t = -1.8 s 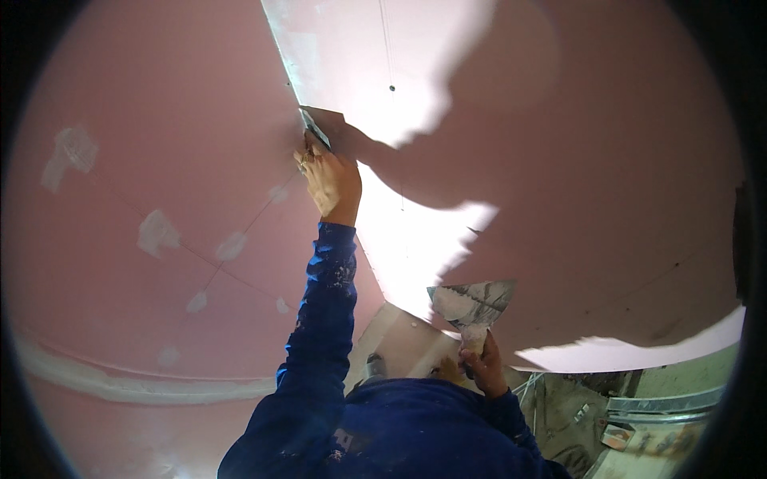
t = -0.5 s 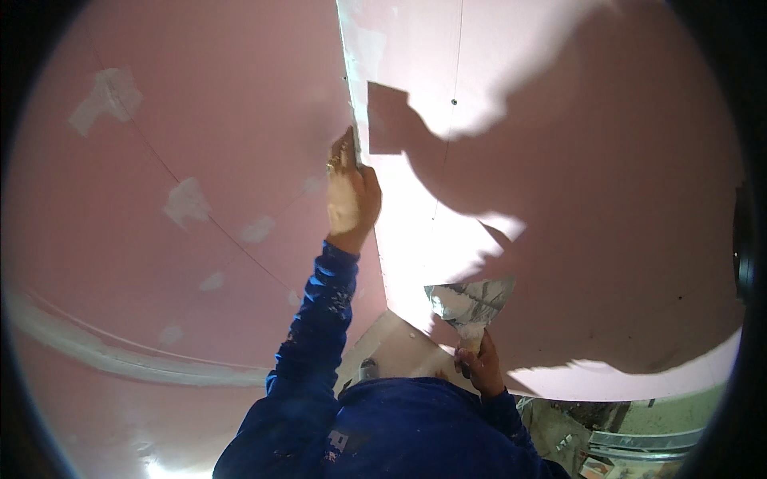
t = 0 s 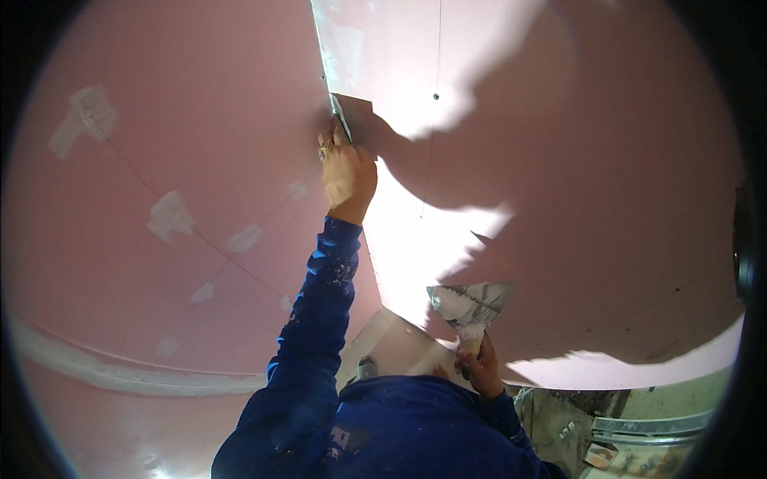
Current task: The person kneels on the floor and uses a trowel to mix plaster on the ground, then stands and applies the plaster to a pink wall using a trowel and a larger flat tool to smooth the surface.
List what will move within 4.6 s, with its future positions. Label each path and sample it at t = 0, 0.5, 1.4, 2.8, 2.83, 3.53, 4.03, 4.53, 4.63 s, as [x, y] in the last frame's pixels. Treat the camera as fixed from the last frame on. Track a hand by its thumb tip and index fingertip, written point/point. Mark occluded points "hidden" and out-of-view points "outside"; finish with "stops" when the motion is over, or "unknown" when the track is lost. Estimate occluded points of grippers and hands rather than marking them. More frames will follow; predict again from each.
rectangular flat metal scraper: [342, 119] [343, 276] [377, 337] [339, 273] [342, 269] [373, 221] [367, 214] [365, 211] [366, 204]
wide putty knife with handle: [470, 311] [461, 294] [441, 308] [468, 312] [469, 312] [483, 321] [475, 320] stops
left hand: [352, 146]/[335, 118] [330, 276]/[332, 262] [359, 324]/[368, 315] [335, 279]/[334, 268] [343, 274]/[341, 265] [387, 243]/[368, 219] [377, 233]/[359, 209] [378, 234]/[356, 210] [379, 224]/[355, 203]
right hand: [459, 352]/[464, 334] [455, 338]/[458, 319] [419, 346]/[441, 326] [475, 347]/[467, 336] [477, 348]/[467, 338] [485, 353]/[482, 345] [480, 355]/[478, 344] stops

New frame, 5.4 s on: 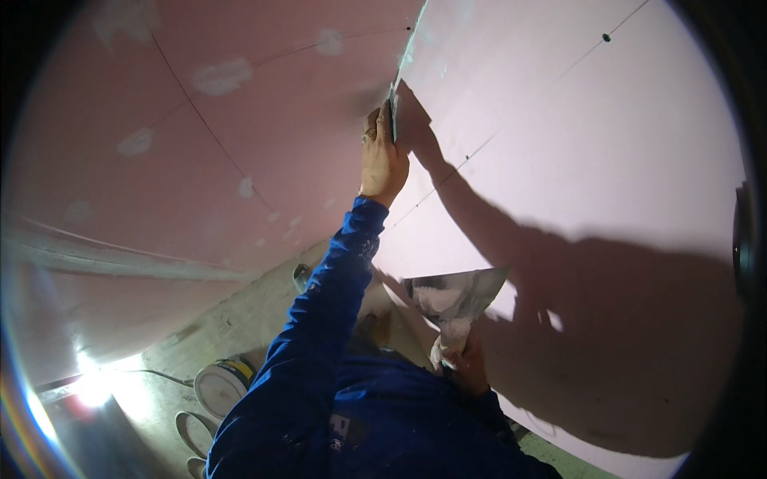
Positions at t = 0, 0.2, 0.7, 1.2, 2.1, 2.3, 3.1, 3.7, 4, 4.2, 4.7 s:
rectangular flat metal scraper: [392, 115] [399, 121] [398, 99] [403, 139] [399, 77] [394, 97] [384, 159] [386, 138] [394, 181] [386, 134] [381, 156]
wide putty knife with handle: [454, 302] [455, 308] [455, 310] [451, 310] [452, 304] [452, 307] [460, 305] [465, 315] [459, 312] stops
left hand: [395, 142]/[386, 105] [401, 152]/[397, 116] [405, 127]/[390, 94] [397, 162]/[398, 120] [401, 105]/[387, 70] [397, 128]/[391, 91] [382, 182]/[386, 145] [392, 161]/[378, 130] [387, 197]/[387, 162] [387, 163]/[378, 130] [380, 177]/[377, 147]

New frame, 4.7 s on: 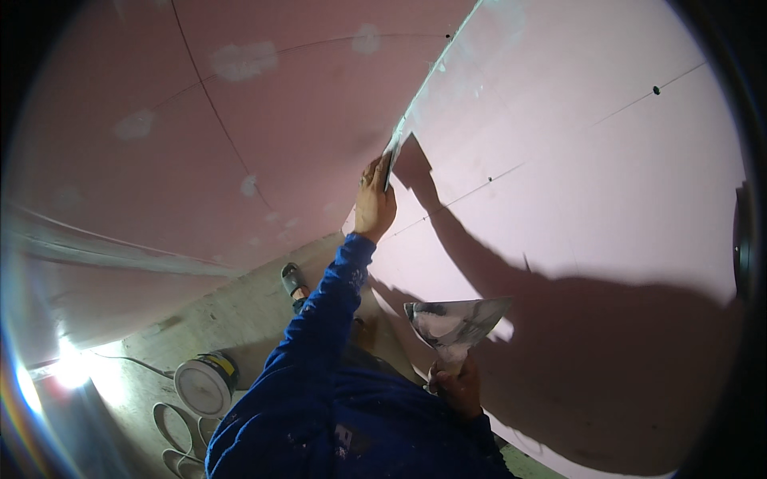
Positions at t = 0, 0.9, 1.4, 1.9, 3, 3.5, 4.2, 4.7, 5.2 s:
rectangular flat metal scraper: [391, 163] [412, 117] [395, 185] [397, 157] [394, 159] [385, 162] [386, 163] [391, 176] [396, 145]
left hand: [387, 185]/[388, 152] [412, 150]/[403, 108] [392, 201]/[393, 167] [399, 178]/[387, 145] [393, 180]/[395, 150] [389, 180]/[381, 152] [385, 186]/[382, 153] [389, 193]/[389, 160] [402, 167]/[389, 132]

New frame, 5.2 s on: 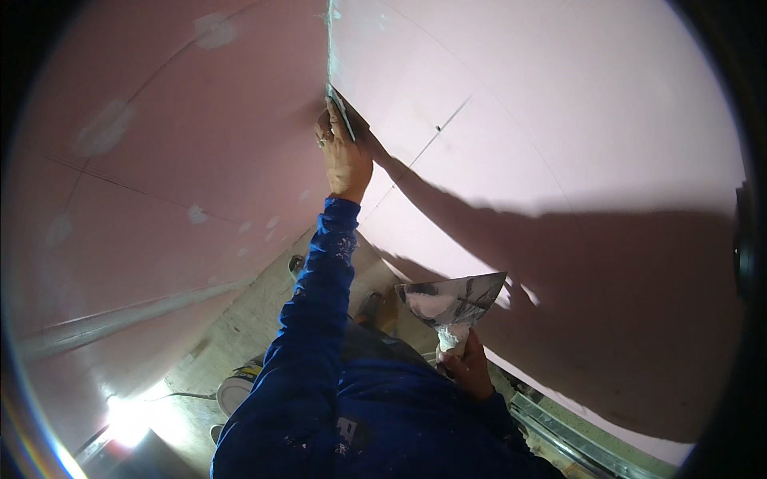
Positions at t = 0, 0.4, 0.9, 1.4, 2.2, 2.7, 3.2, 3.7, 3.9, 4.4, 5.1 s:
rectangular flat metal scraper: [342, 113] [345, 143] [341, 110] [350, 118] [340, 212] [268, 327] [259, 344] [183, 327] [217, 320] [288, 352] [264, 334]
wide putty knife with handle: [451, 307] [446, 302] [451, 303] [451, 301] [441, 297] [413, 276] [322, 329] [373, 306] [381, 356] [356, 377] [369, 296]
left hand: [357, 134]/[328, 101] [354, 165]/[335, 126] [355, 134]/[327, 101] [361, 146]/[338, 111] [343, 227]/[337, 199] [247, 317]/[266, 301] [238, 336]/[268, 321] [156, 319]/[176, 297] [190, 295]/[215, 280] [258, 341]/[294, 309] [229, 322]/[257, 303]
right hand: [439, 355]/[443, 334] [436, 352]/[440, 330] [438, 355]/[444, 331] [439, 353]/[443, 330] [435, 352]/[436, 323] [396, 334]/[407, 304] [343, 358]/[336, 336] [362, 366]/[366, 332] [419, 385]/[351, 395] [381, 350]/[318, 361] [327, 345]/[353, 307]

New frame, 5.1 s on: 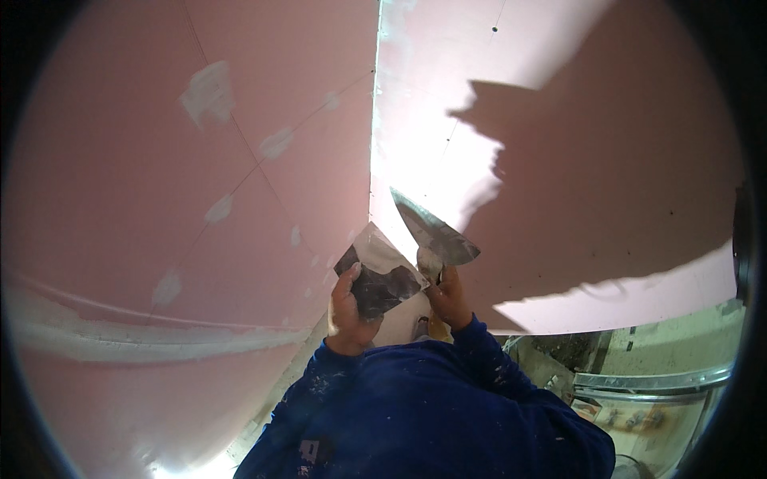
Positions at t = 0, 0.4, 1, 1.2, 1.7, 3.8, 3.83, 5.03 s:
rectangular flat metal scraper: [380, 269] [382, 268] [331, 245] [337, 247] [374, 270] [374, 288] [374, 289] [401, 291]
wide putty knife with handle: [433, 236] [416, 268] [431, 259] [410, 271] [416, 270] [405, 283] [404, 284] [422, 288]
left hand: [356, 265]/[371, 253] [358, 263]/[373, 252] [304, 254]/[319, 233] [307, 261]/[326, 238] [370, 287]/[378, 252] [371, 294]/[368, 287] [371, 294]/[368, 287] [382, 233]/[369, 223]
right hand: [417, 278]/[425, 250] [413, 290]/[415, 257] [464, 294]/[436, 299] [441, 300]/[422, 308] [443, 300]/[420, 310] [411, 299]/[404, 292] [411, 299]/[404, 292] [424, 304]/[420, 302]

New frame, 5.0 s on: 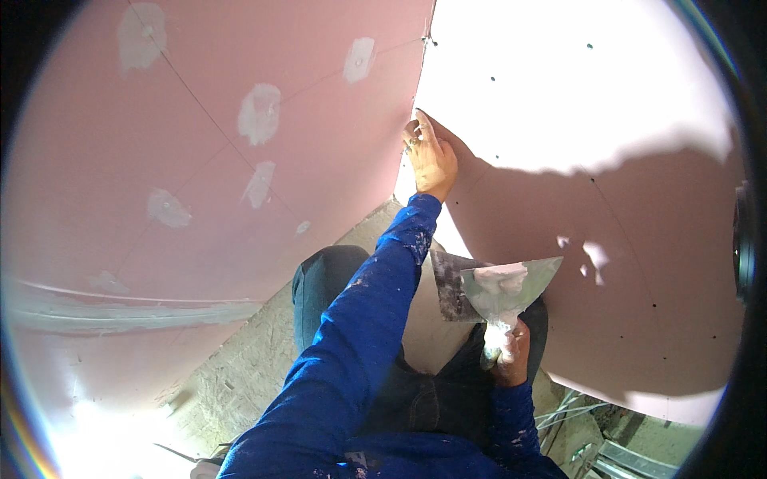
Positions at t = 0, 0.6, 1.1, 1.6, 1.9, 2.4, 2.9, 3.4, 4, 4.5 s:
rectangular flat metal scraper: [455, 285] [458, 284] [456, 285] [460, 284] [463, 286] [462, 289] [461, 290] [455, 284] [447, 270] [433, 239]
wide putty knife with handle: [507, 291] [508, 291] [506, 291] [510, 293] [513, 295] [513, 298] [512, 301] [509, 295] [503, 280] [463, 278]
left hand: [438, 143]/[414, 112] [421, 145]/[406, 107] [431, 182]/[420, 150] [410, 183]/[400, 169] [413, 186]/[404, 166] [411, 212]/[406, 194] [409, 169]/[406, 165] [400, 147]/[413, 146] [434, 305]/[450, 292] [415, 289]/[425, 274]
right hand: [508, 336]/[490, 323] [512, 332]/[492, 320] [508, 334]/[488, 320] [514, 338]/[493, 321] [512, 340]/[492, 318] [509, 341]/[493, 321] [510, 341]/[493, 328] [507, 338]/[492, 328] [503, 326]/[480, 311] [467, 331]/[452, 314]

